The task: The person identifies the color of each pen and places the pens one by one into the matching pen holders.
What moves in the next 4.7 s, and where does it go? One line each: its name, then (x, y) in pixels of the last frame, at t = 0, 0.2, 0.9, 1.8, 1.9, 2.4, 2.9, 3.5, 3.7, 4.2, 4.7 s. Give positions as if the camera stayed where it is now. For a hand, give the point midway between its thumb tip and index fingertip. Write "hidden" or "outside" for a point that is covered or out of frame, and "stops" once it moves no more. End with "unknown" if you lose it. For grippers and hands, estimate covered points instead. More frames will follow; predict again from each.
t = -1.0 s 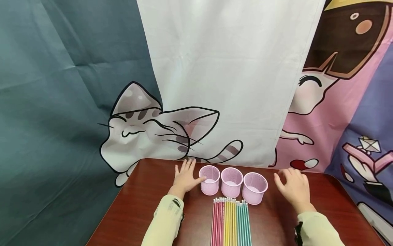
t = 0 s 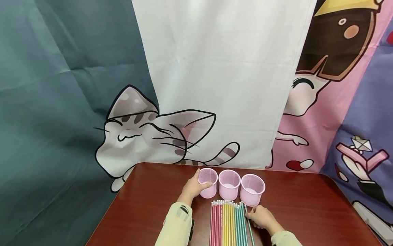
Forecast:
teal pencil: (250, 228) (250, 227) (253, 234) (254, 229) (254, 228) (254, 211) (262, 182) (265, 163) (263, 169) (260, 175) (258, 179)
right hand: (249, 219) (250, 221) (250, 219) (248, 211) (249, 210) (252, 193) (264, 167) (271, 157) (269, 161) (267, 168) (267, 172)

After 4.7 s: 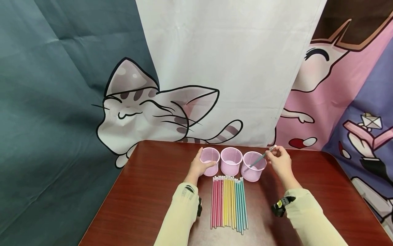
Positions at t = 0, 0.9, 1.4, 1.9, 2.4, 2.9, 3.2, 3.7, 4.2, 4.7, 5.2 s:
right hand: (270, 152) (271, 153) (272, 153) (272, 153) (278, 152) (273, 172) (262, 177) (250, 186) (247, 190) stops

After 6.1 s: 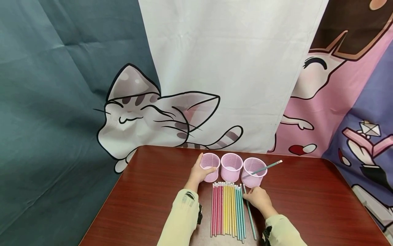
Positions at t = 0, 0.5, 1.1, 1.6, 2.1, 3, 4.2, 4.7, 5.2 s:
teal pencil: (249, 212) (251, 210) (250, 206) (249, 198) (252, 185) (271, 157) (263, 169) stops
right hand: (248, 199) (249, 196) (247, 189) (247, 179) (251, 169) (276, 148) (269, 162) (270, 164) (272, 166)

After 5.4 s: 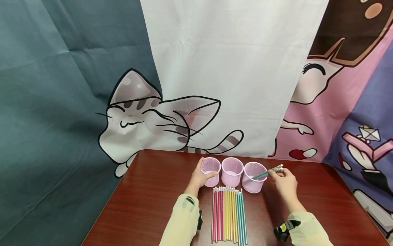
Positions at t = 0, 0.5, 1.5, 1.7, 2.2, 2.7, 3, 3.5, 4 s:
right hand: (273, 171) (274, 172) (274, 171) (274, 171) (247, 202) stops

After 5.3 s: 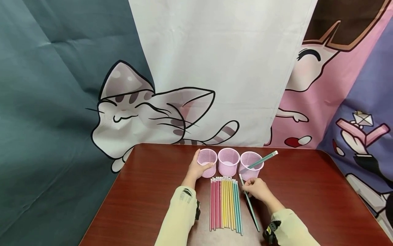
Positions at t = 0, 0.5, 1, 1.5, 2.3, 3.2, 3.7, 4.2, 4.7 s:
teal pencil: (249, 203) (249, 201) (251, 193) (255, 181) (260, 168) (267, 152) (267, 154) (263, 159) (261, 162)
right hand: (245, 190) (246, 186) (250, 178) (256, 165) (264, 154) (277, 145) (278, 147) (272, 154) (269, 159)

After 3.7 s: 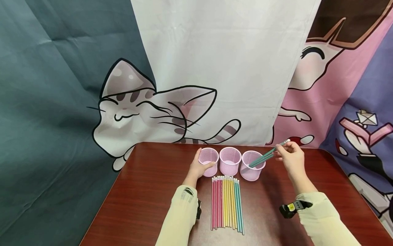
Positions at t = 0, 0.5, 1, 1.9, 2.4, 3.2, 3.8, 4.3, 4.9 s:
teal pencil: (270, 153) (265, 159) (263, 161) stops
right hand: (280, 147) (274, 153) (271, 158) (271, 159) (270, 164) (244, 192) (242, 194) stops

